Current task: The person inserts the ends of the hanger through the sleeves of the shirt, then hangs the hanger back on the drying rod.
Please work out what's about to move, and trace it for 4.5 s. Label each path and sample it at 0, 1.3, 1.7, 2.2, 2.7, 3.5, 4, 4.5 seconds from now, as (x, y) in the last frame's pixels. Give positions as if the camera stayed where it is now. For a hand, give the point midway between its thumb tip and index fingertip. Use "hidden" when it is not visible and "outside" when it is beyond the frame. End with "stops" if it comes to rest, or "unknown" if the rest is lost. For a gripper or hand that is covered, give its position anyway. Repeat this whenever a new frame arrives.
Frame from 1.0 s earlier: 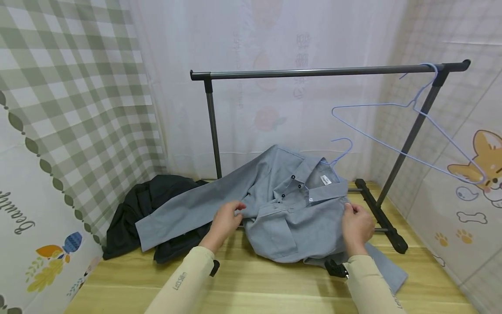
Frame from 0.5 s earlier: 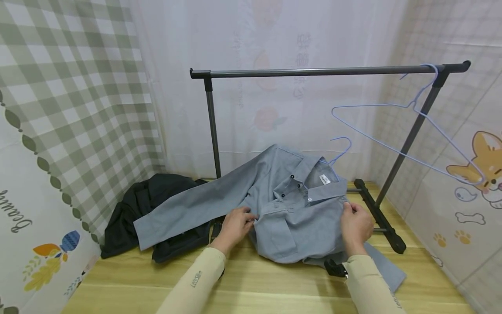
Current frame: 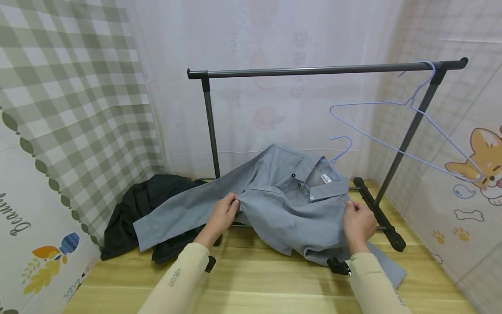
blue wire hanger: (330, 164) (342, 161) (343, 162) (349, 163) (351, 164) (352, 164) (355, 164) (357, 164)
left hand: (244, 204) (248, 220) (250, 225) (236, 208) (236, 213) (241, 217) (223, 205) (224, 220)
right hand: (358, 205) (368, 204) (369, 205) (374, 206) (375, 206) (375, 207) (378, 207) (380, 208)

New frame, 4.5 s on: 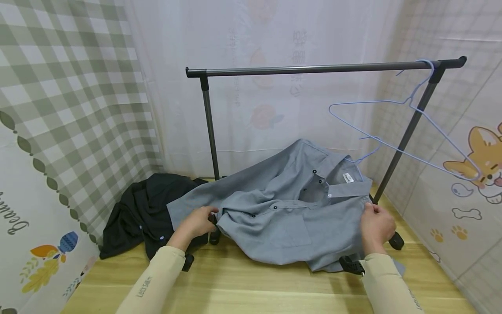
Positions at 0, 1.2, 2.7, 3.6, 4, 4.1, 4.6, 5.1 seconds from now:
blue wire hanger: (356, 163) (361, 163) (351, 166) (343, 154) (350, 135) stops
left hand: (223, 219) (209, 196) (239, 237) (238, 250) (241, 253) (242, 251) (223, 200) (217, 160)
right hand: (379, 207) (382, 207) (370, 209) (369, 199) (381, 182) stops

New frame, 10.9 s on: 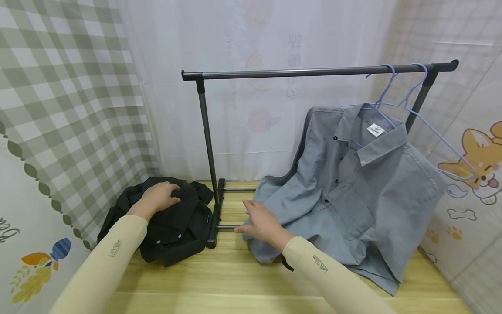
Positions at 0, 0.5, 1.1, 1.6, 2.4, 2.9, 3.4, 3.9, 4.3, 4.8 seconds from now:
black button-up shirt: (163, 220) (163, 220) (163, 220) (155, 214) (161, 209) (171, 208) (178, 211) (186, 217) (209, 218) (249, 210)
left hand: (182, 195) (170, 198) (170, 193) (172, 206) (172, 196) (176, 194) (193, 187) (216, 184) (242, 177) (283, 156)
right hand: (243, 215) (217, 224) (205, 231) (204, 231) (210, 222) (221, 208) (237, 194) (242, 200) (259, 192) (299, 166)

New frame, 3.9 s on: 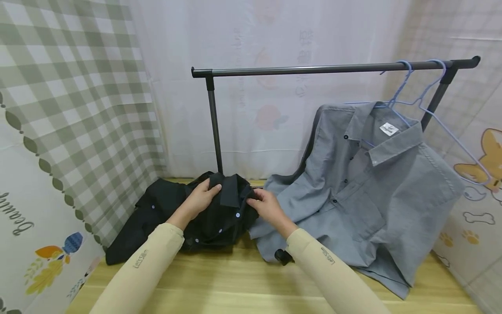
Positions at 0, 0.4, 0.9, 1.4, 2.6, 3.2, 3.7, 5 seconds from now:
black button-up shirt: (201, 218) (222, 217) (260, 208) (272, 205) (252, 227) (250, 227) (251, 227) (249, 233)
left hand: (224, 182) (250, 175) (292, 155) (300, 150) (225, 211) (245, 200) (225, 195) (231, 211)
right hand: (250, 199) (267, 190) (309, 165) (318, 151) (314, 183) (308, 192) (310, 190) (307, 210)

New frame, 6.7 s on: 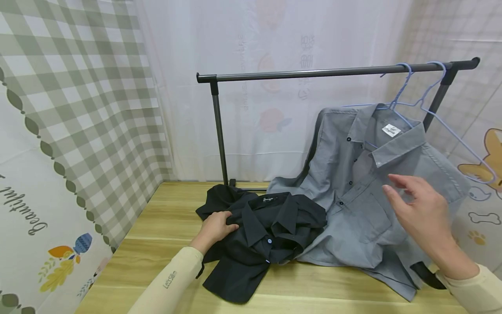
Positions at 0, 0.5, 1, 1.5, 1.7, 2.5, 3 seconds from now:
blue wire hanger: (420, 104) (420, 104) (420, 104) (419, 104) (420, 103) (420, 99) (432, 94)
right hand: (395, 183) (463, 149) (475, 129) (458, 118) unknown

